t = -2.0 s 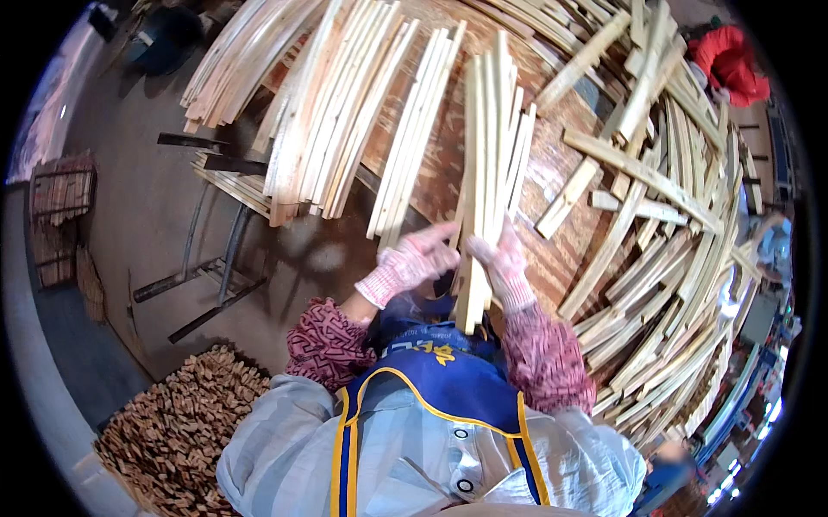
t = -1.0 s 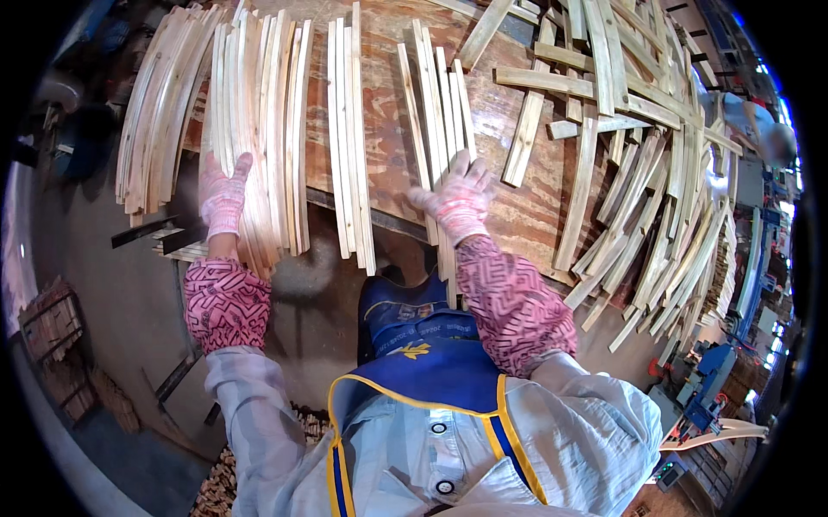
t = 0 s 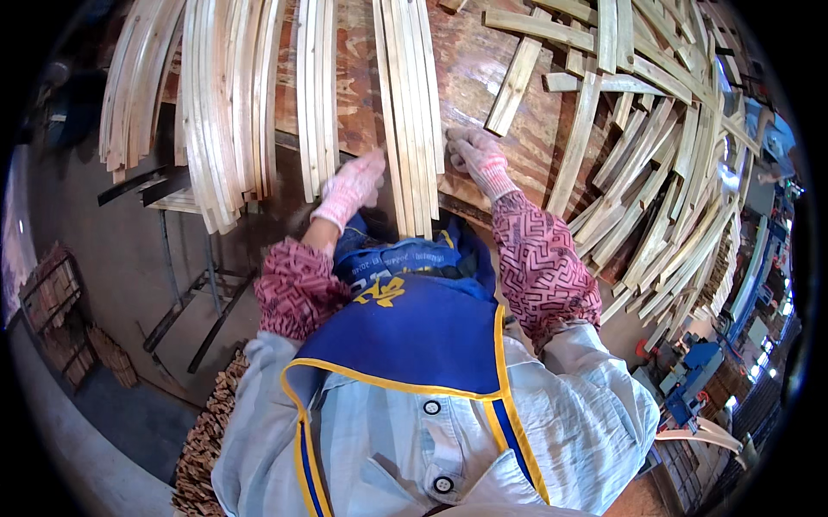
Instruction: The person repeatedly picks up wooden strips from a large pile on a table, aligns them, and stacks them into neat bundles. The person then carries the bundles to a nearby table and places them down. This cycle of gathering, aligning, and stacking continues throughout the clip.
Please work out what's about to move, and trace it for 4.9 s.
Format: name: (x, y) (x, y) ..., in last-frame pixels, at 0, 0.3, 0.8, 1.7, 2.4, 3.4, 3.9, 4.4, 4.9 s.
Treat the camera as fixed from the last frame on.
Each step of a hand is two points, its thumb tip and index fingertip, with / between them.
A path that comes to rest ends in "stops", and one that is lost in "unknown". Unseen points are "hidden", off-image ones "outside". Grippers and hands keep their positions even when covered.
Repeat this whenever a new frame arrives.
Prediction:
handful of pale wooden strips: (409, 116) (413, 105) (410, 90) (315, 73) (201, 60) hidden hidden hidden hidden
flat wooden strip: outside outside outside outside outside outside (421, 2) (282, 39) hidden
yellowish wooden strip: hidden hidden hidden hidden outside outside outside (464, 33) (724, 210)
left hand: (387, 159)/(384, 149) (396, 174)/(381, 156) (424, 194)/(378, 150) (340, 158)/(292, 127) (226, 116)/(179, 100) (407, 86)/(409, 78) (408, 85)/(410, 82) (287, 141)/(266, 127) (271, 127)/(258, 93)
right hand: (454, 142)/(446, 136) (460, 138)/(454, 140) (438, 145)/(445, 130) (357, 119)/(380, 97) (377, 84)/(388, 74) outside (473, 67)/(496, 55) (466, 126)/(475, 122) (660, 245)/(670, 249)

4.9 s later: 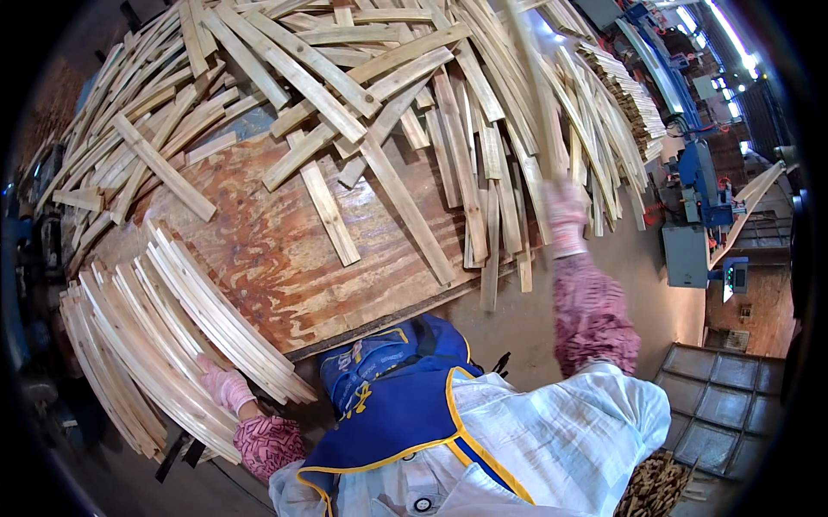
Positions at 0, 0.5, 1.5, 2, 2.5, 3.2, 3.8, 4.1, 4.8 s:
few wooden strips: hidden hidden (245, 202) (252, 187) (239, 226) (254, 291) (256, 271) (265, 277) (250, 279)
pale wooden strip: (164, 168) (164, 168) (231, 205) (234, 176) hidden hidden hidden hidden hidden
curved wooden strip: (295, 75) (283, 55) (262, 201) (257, 186) hidden hidden hidden hidden hidden
curved wooden strip: hidden hidden (320, 51) (259, 143) hidden hidden hidden hidden hidden
knotted wooden strip: (317, 65) (317, 65) (317, 65) (317, 65) (338, 98) (230, 192) (315, 134) (596, 84) hidden
tan wooden strip: hidden hidden (265, 188) (265, 188) (265, 188) (265, 188) (265, 188) (265, 188) (300, 203)
left hand: (224, 373)/(197, 357) (213, 240)/(194, 232) (308, 256)/(287, 236) (313, 258)/(298, 243) (309, 311)/(261, 296) (336, 359)/(288, 343) (329, 342)/(290, 314) (324, 342)/(280, 316) (326, 338)/(281, 335)
right hand: (540, 184)/(552, 174) (327, 133)/(325, 105) (297, 172)/(312, 135) (298, 208)/(304, 184) (333, 138)/(336, 124) (305, 245)/(294, 202) (347, 186)/(346, 152) (602, 149)/(614, 130) (290, 224)/(297, 182)

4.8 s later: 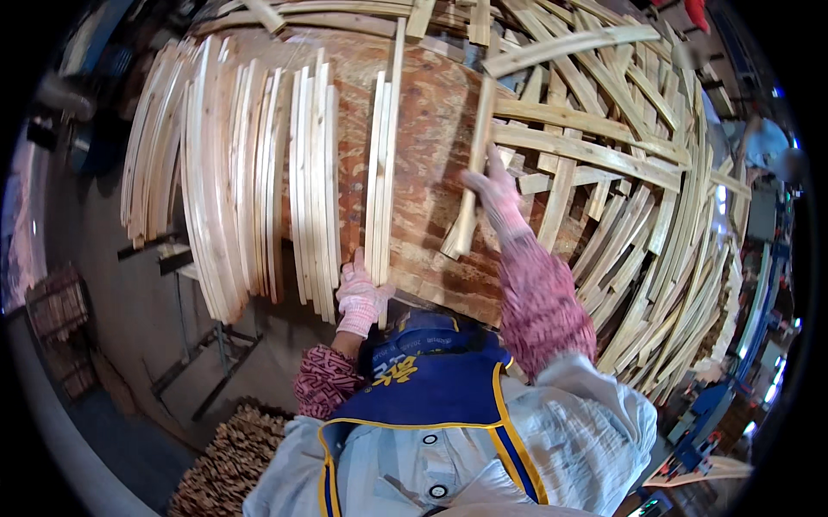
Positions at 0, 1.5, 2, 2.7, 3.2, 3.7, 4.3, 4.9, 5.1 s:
few wooden strips: (380, 181) (367, 217) (367, 217) (367, 217) (367, 217) (388, 209) (403, 193) (404, 192) (375, 212)
tan wooden strip: (476, 162) (469, 185) (449, 196) (294, 161) hidden hidden hidden hidden hidden
long wooden strip: hidden (418, 192) (418, 192) (418, 192) (418, 192) (418, 192) (418, 192) (414, 173) (358, 193)
short wooden strip: hidden (355, 55) (355, 55) (424, 37) (456, 157) (520, 221) (484, 210) (439, 205) (305, 240)
left hand: (392, 282)/(357, 245) (328, 205)/(308, 182) (284, 220)/(271, 192) (302, 241)/(282, 206) (347, 235)/(323, 201) (393, 228)/(360, 203) (419, 236)/(387, 195) (421, 250)/(400, 209) (426, 255)/(401, 219)
right hand: (461, 174)/(490, 144) (481, 168)/(490, 163) (462, 145)/(441, 156) (388, 78)/(407, 79) (525, 191)/(475, 175) (519, 205)/(482, 202) (494, 215)/(476, 201) (477, 223)/(474, 213) (431, 235)/(431, 210)

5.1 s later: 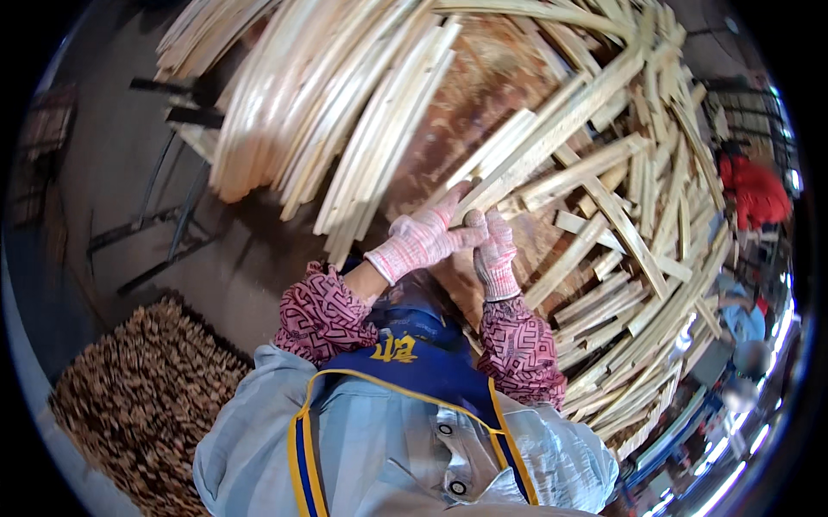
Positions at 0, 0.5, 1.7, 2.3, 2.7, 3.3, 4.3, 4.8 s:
few wooden strips: (476, 165) (443, 187) (451, 242) (474, 206) (444, 210) (457, 207) (414, 161) hidden
long wooden strip: (517, 140) (439, 178) (437, 202) (462, 172) (424, 208) (439, 179) (265, 105) hidden
short wooden strip: (546, 145) (147, 196) hidden hidden hidden hidden hidden hidden
left hand: (471, 231)/(458, 188) (208, 228)/(205, 232) (449, 239)/(439, 208) (398, 229)/(405, 220) (386, 233)/(401, 220) (379, 260)/(368, 212) (273, 124)/(245, 77) (278, 123)/(248, 73)
right hand: (471, 216)/(479, 195) (429, 190)/(490, 187) (480, 209)/(466, 201) (481, 201)/(465, 192) (470, 183)/(446, 174) (431, 203)/(433, 190) (406, 147)/(430, 141) (343, 160)/(413, 134)

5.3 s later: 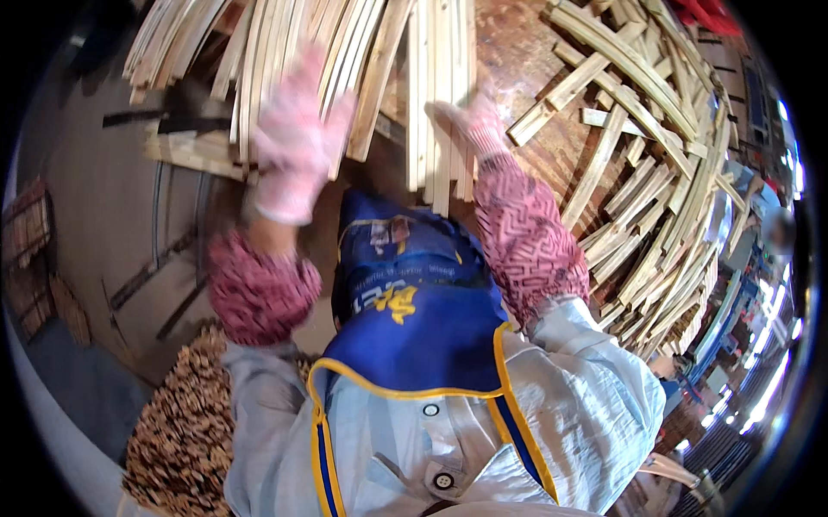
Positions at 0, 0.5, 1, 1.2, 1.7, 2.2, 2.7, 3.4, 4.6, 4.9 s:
narrow bundle of aligned wooden strips: (440, 101) (459, 95) (647, 266) (688, 328) (658, 395) (681, 377) (710, 321) (721, 242) hidden hidden
left hand: (354, 98)/(322, 54) (430, 162)/(400, 115) (572, 306)/(578, 246) (621, 342)/(645, 300) (618, 396)/(636, 366) (651, 379)/(664, 353) (691, 323)/(693, 299) (713, 233)/(707, 213) (633, 351)/(641, 344) (531, 399)/(519, 394)
right hand: (436, 108)/(481, 85) (443, 157)/(461, 136) (572, 308)/(598, 263) (614, 343)/(640, 322) (616, 404)/(626, 394) (651, 388)/(658, 373) (689, 330)/(690, 317) (706, 240)/(709, 231) (688, 296)/(687, 282) (603, 334)/(600, 319)

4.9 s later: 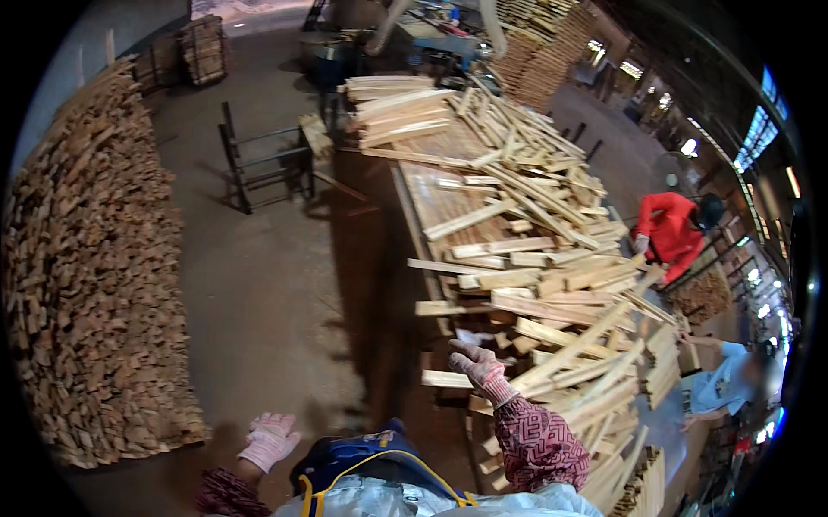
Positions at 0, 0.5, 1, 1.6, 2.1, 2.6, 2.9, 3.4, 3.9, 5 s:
wide bundle of curved wooden strips: (404, 119) (404, 119) (404, 119) (393, 120) (401, 127) (403, 131) (399, 129) (389, 137) (404, 134) (462, 398)
left hand: (306, 434)/(299, 418) (324, 284)/(322, 269) (312, 164)/(312, 157) (336, 115)/(341, 113) (378, 114)/(378, 108) (388, 127)/(390, 112) (401, 131)/(401, 118) (375, 122)/(377, 118) (386, 122)/(386, 127) (434, 345)/(464, 356)
right hand: (454, 358)/(454, 345) (379, 225)/(380, 223) (383, 135)/(397, 144) (389, 106)/(411, 113) (407, 130)/(433, 136) (396, 134)/(422, 145) (422, 135)/(415, 146) (405, 130)/(417, 145) (411, 128)/(424, 145) (402, 393)/(422, 429)

